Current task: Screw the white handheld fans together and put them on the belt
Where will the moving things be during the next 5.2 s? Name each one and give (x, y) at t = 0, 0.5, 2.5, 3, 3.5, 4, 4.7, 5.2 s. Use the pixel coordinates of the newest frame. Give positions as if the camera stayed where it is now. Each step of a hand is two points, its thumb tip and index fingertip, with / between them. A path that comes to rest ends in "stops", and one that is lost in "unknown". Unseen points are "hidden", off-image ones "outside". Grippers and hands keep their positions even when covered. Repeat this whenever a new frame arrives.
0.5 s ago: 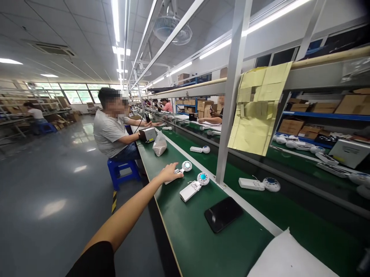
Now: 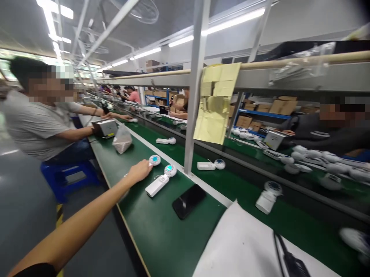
black electric screwdriver: (296, 265) outside outside stops
white handheld fan: (147, 165) (238, 256) (245, 243) (258, 238) (281, 256) (285, 255) (283, 255) (279, 257)
left hand: (154, 168)/(152, 164) (230, 265)/(223, 254) (223, 275)/(230, 258) outside outside (260, 254)/(274, 247) (265, 261)/(261, 233) (271, 264)/(257, 245)

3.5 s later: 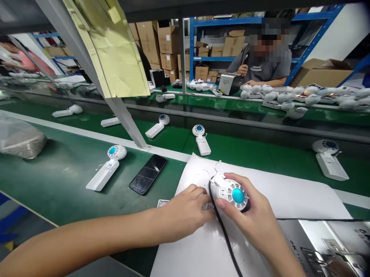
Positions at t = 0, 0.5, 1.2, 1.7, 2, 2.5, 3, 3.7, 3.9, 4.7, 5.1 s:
white handheld fan: (221, 192) (215, 198) (214, 200) (212, 206) (215, 197) (208, 198) (193, 214) (191, 209) (193, 208) (195, 209) (190, 212)
left hand: (204, 212)/(208, 214) (203, 201)/(215, 188) (209, 202)/(206, 179) (211, 206)/(203, 192) (208, 196)/(205, 195) (199, 215)/(194, 219) (176, 211)/(177, 215) (172, 207)/(174, 213) (177, 211)/(182, 212) (176, 210)/(175, 216) (185, 228)/(187, 203)
right hand: (218, 197)/(225, 178) (217, 208)/(220, 184) (212, 202)/(220, 191) (211, 208)/(220, 196) (213, 198)/(223, 187) (208, 198)/(216, 188) (197, 217)/(194, 206) (194, 213)/(194, 201) (196, 213)/(195, 201) (198, 210)/(203, 197) (197, 214)/(195, 203)

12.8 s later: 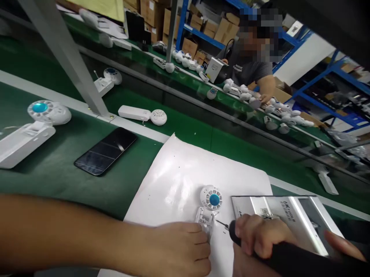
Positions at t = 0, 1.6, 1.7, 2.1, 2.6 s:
black electric screwdriver: (301, 258) (293, 243) (293, 242) (303, 229) outside
white handheld fan: (206, 213) (207, 214) (207, 214) (205, 213) (202, 154)
left hand: outside/(196, 270) outside/(196, 272) outside/(197, 272) outside/(197, 271) (196, 177)/(195, 173)
right hand: (306, 266)/(267, 254) outside/(299, 214) outside/(296, 212) (281, 242)/(261, 205) outside

